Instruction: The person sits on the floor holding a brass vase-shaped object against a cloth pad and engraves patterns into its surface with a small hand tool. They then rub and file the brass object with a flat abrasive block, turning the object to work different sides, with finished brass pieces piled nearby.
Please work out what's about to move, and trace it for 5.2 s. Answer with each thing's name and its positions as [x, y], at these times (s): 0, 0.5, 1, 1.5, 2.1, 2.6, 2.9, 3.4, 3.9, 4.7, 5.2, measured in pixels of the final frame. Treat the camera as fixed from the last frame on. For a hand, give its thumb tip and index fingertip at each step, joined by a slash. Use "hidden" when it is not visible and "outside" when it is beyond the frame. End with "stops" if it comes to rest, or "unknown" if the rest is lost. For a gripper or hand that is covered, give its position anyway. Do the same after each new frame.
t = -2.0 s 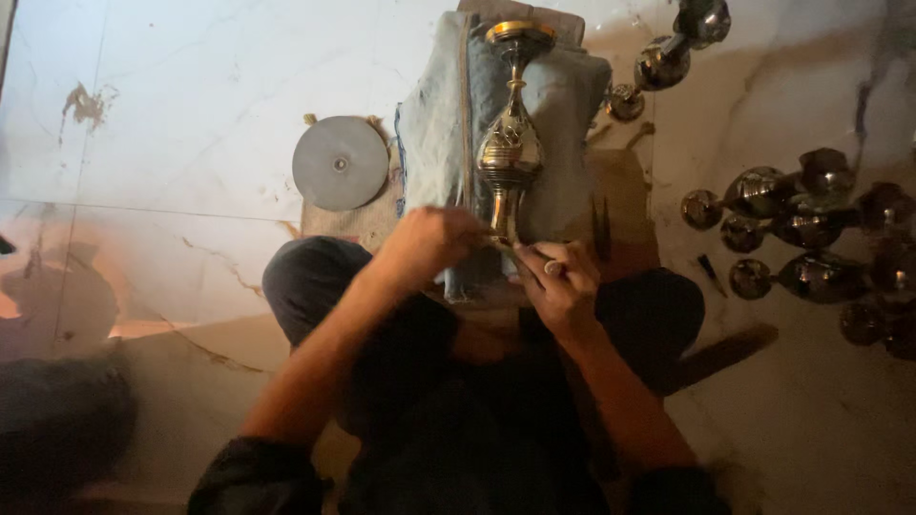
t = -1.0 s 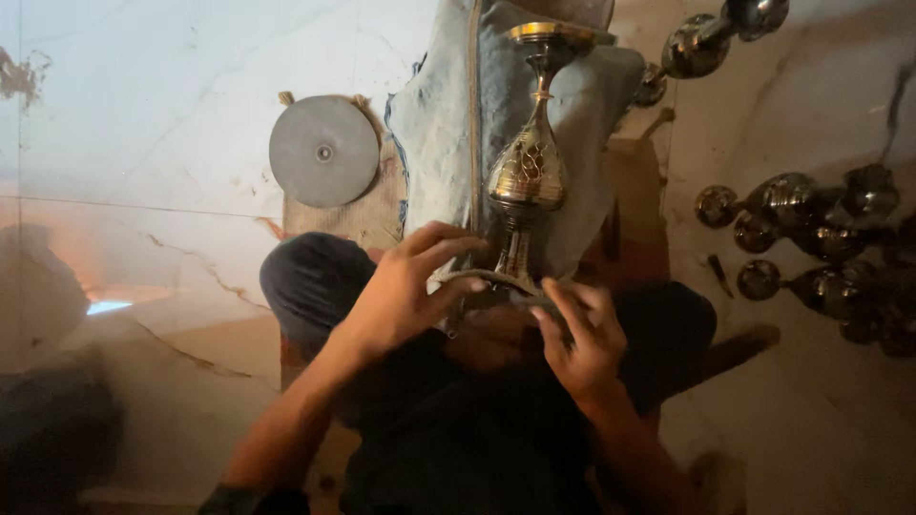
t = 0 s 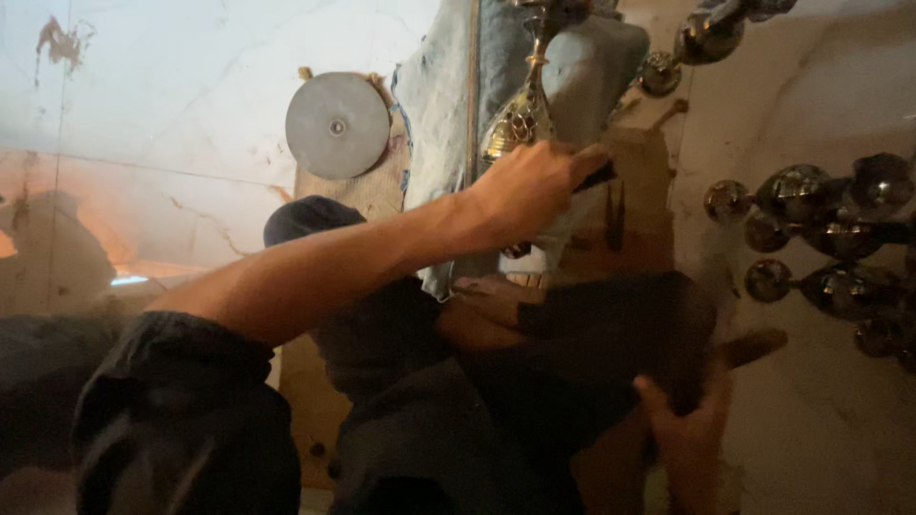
small engraving chisel: [590, 175] [596, 169] [590, 163] [573, 167] [567, 169] [554, 167] [540, 159] [523, 165] [510, 150] [486, 135] [479, 127]
long flat striking block: [690, 365] [726, 224] [671, 214] [658, 187] [694, 226] [729, 194] [679, 160] [663, 174] [745, 153] [808, 131] [628, 111]
left hand: [568, 187]/[605, 151] [555, 173]/[602, 149] [544, 174]/[586, 139] [551, 179]/[575, 153] [549, 192]/[573, 146] [537, 194]/[555, 149] [534, 195]/[541, 141] [517, 197]/[537, 149] [510, 181]/[518, 129] [486, 178]/[499, 127] [481, 162]/[488, 112]
right hand: [644, 370]/[712, 347] [648, 286]/[696, 255] [655, 272]/[684, 209] [671, 265]/[711, 194] [675, 259]/[729, 191] [698, 251]/[718, 179] [695, 250]/[707, 155] [705, 239]/[739, 184] [721, 226]/[707, 119] [736, 176]/[768, 129] [715, 171]/[694, 75]

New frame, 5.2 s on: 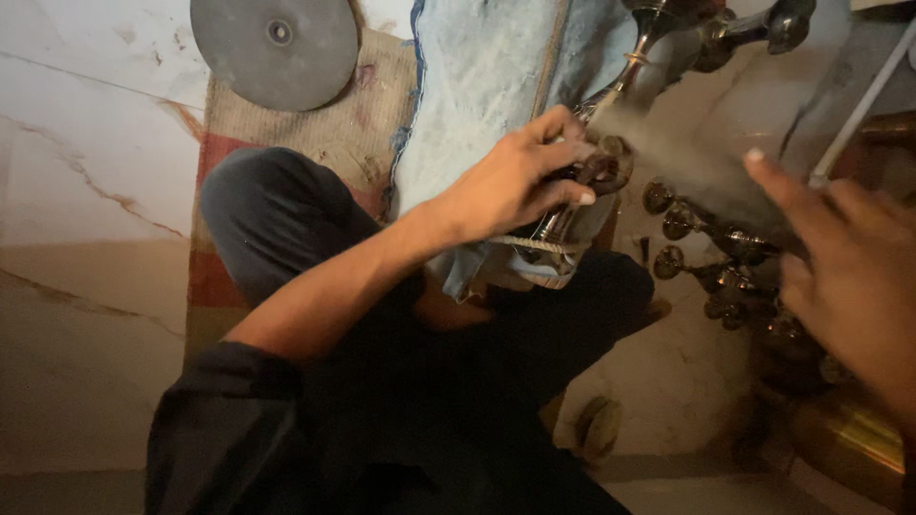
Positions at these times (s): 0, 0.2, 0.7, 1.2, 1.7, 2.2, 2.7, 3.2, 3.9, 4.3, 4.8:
small engraving chisel: [593, 167] [586, 163] [594, 161] [655, 168] [660, 181] [653, 181] [653, 182] [661, 175] [621, 159] [641, 163] [597, 153]
long flat striking block: [704, 175] [707, 155] [752, 183] [818, 220] [837, 243] [751, 203] [791, 203] [854, 228] [791, 179] [873, 185] [716, 149]
left hand: [590, 204]/[603, 153] [593, 205]/[598, 161] [597, 203]/[596, 162] [636, 217]/[673, 154] [641, 215]/[675, 173] [645, 213]/[665, 174] [650, 214]/[681, 163] [639, 211]/[681, 161] [631, 196]/[638, 142] [637, 202]/[661, 149] [613, 183]/[603, 142]
right hand: [765, 247]/[778, 172] [771, 247]/[802, 151] [795, 256]/[810, 151] [757, 284]/[878, 215] [761, 259]/[876, 220] [765, 260]/[798, 203] [759, 267]/[822, 204] [785, 256]/[831, 197] [809, 249]/[851, 161] [806, 207]/[828, 203] [793, 193]/[807, 89]

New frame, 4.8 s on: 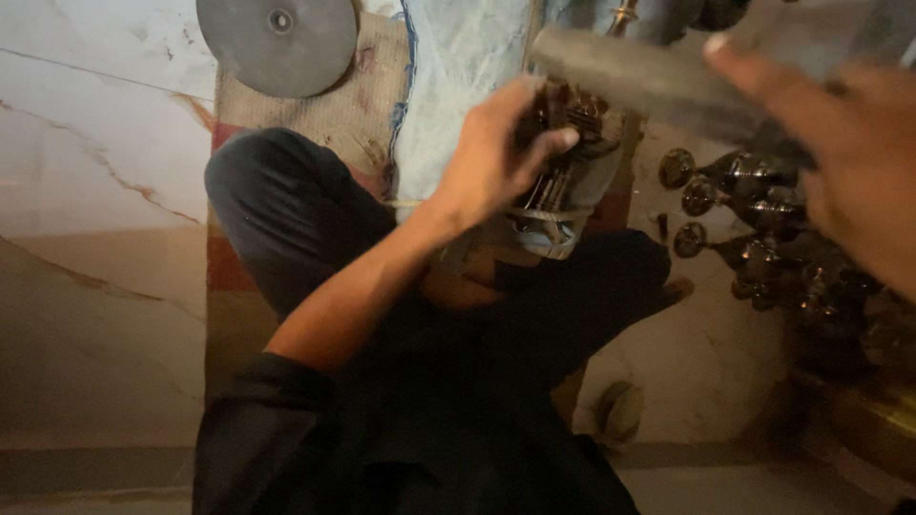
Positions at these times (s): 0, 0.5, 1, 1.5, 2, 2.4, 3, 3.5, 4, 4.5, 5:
engraved brass vase: [587, 114] [587, 114] [587, 114] [587, 114] [587, 114] [583, 90] [598, 91] stops
small engraving chisel: [554, 103] [550, 91] [540, 92] [529, 95] [493, 248] [547, 225] [560, 133] [629, 139] [639, 132] stops
long flat striking block: [666, 86] [699, 84] [652, 66] [656, 6] [762, 126] [662, 167] [787, 248] [779, 211] [759, 172] [722, 183] [669, 168]
left hand: [571, 134]/[560, 92] [568, 134]/[566, 63] [560, 130]/[553, 101] [553, 126]/[541, 101] [499, 247]/[512, 260] [565, 212]/[566, 216] [533, 168]/[546, 134] [605, 148]/[648, 113] [608, 133]/[651, 115] [601, 138]/[644, 103] [610, 153]/[654, 103]
right hand: [753, 129]/[746, 8] [810, 165]/[761, 60] [744, 99]/[726, 9] [755, 107]/outside [658, 211]/[702, 169] [591, 233]/[619, 180] [691, 250]/[726, 221] [682, 244]/[719, 223] [672, 207]/[752, 184] [692, 210]/[731, 170] [668, 214]/[718, 170]

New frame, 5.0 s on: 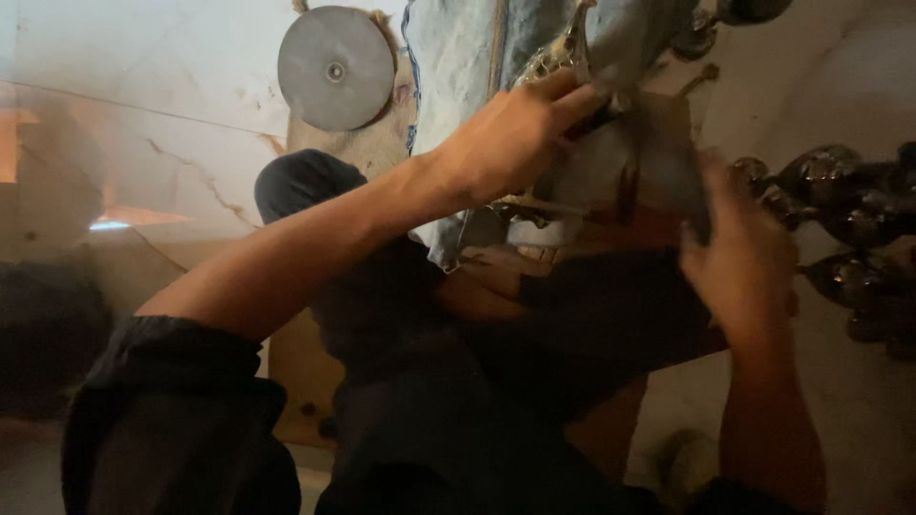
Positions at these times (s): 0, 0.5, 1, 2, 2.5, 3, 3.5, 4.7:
small engraving chisel: [597, 114] [587, 115] [563, 115] [534, 103] [546, 90] [581, 94] [532, 103] [503, 101]
long flat striking block: [670, 160] [783, 148] [727, 134] [705, 97] [720, 122] [875, 139] [739, 103] [770, 54]
left hand: [574, 143]/[610, 85] [562, 142]/[601, 93] [537, 142]/[570, 81] [528, 139]/[539, 80] [523, 133]/[546, 57] [570, 136]/[590, 65] [552, 137]/[554, 79] [529, 124]/[510, 73]
right hand: [675, 212]/[728, 157] [733, 200]/[799, 143] [731, 201]/[810, 145] [747, 197]/[767, 90] [700, 226]/[760, 124] [760, 197]/[805, 117] [740, 172]/[727, 58] [770, 151]/[702, 25]

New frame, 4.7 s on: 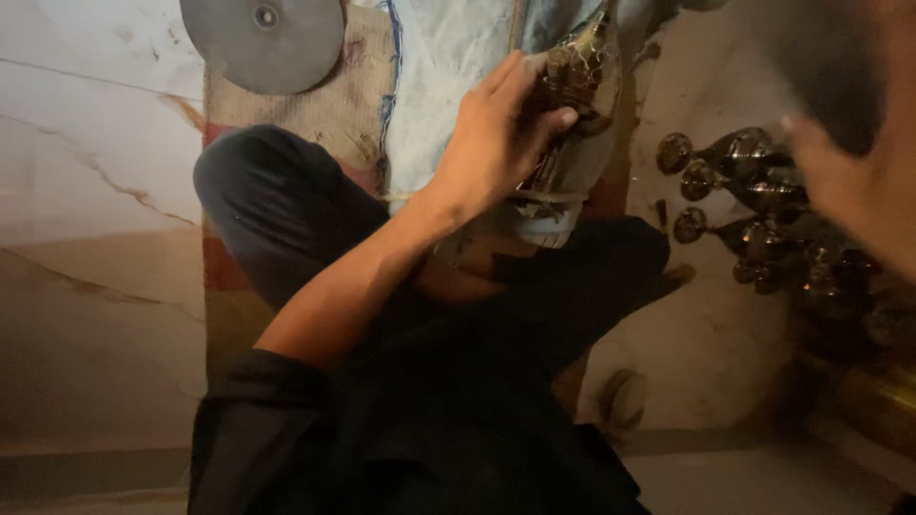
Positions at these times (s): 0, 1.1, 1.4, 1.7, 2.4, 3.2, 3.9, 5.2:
small engraving chisel: [544, 86] [535, 70] [413, 59] [495, 228] [512, 228] [617, 121] [603, 119] [599, 114]
long flat striking block: [830, 72] [722, 16] [751, 29] [739, 97] [773, 231] [684, 134] [696, 146] [706, 122]
left hand: [568, 113]/[558, 56] [552, 112]/[549, 63] [451, 85]/[435, 46] [500, 217]/[506, 248] [542, 247]/[532, 220] [591, 131]/[633, 95] [583, 144]/[617, 96] [581, 127]/[605, 87]
right hand: [804, 158]/[776, 34] [758, 84]/outside [745, 124]/outside [638, 205]/[676, 148] [659, 234]/[684, 224] [644, 201]/[689, 166] [665, 190]/[699, 170] [751, 196]/[770, 119]

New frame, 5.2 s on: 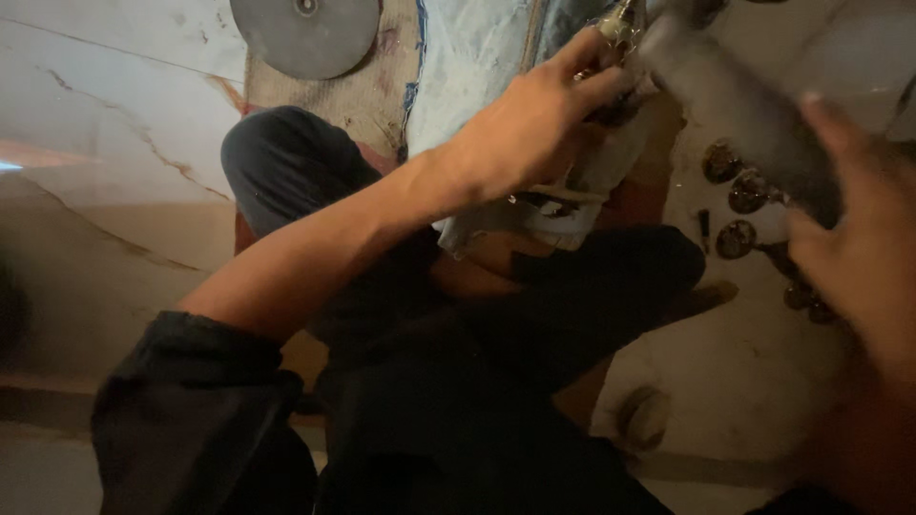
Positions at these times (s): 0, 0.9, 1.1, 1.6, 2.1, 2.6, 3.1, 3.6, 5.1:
small engraving chisel: [618, 100] [592, 78] [579, 73] [529, 52] [621, 85] [594, 76] [586, 63] [581, 70] [548, 59]
long flat striking block: [744, 114] [867, 137] [811, 102] [826, 118] [762, 114] [845, 117] [738, 118] [909, 81] [761, 43]
left hand: [598, 114]/[627, 70] [586, 126]/[606, 61] [581, 123]/[590, 58] [575, 107]/[572, 47] [606, 127]/[638, 57] [603, 120]/[620, 57] [597, 111]/[609, 22] [592, 111]/[599, 43] [580, 95]/[580, 42]
right hand: [792, 203]/[821, 114] [804, 180]/[875, 112] [799, 149]/[852, 61] [782, 184]/[855, 82] [790, 208]/[836, 118] [783, 166]/[853, 60] [795, 223]/[811, 105] [826, 120]/outside [797, 87]/outside

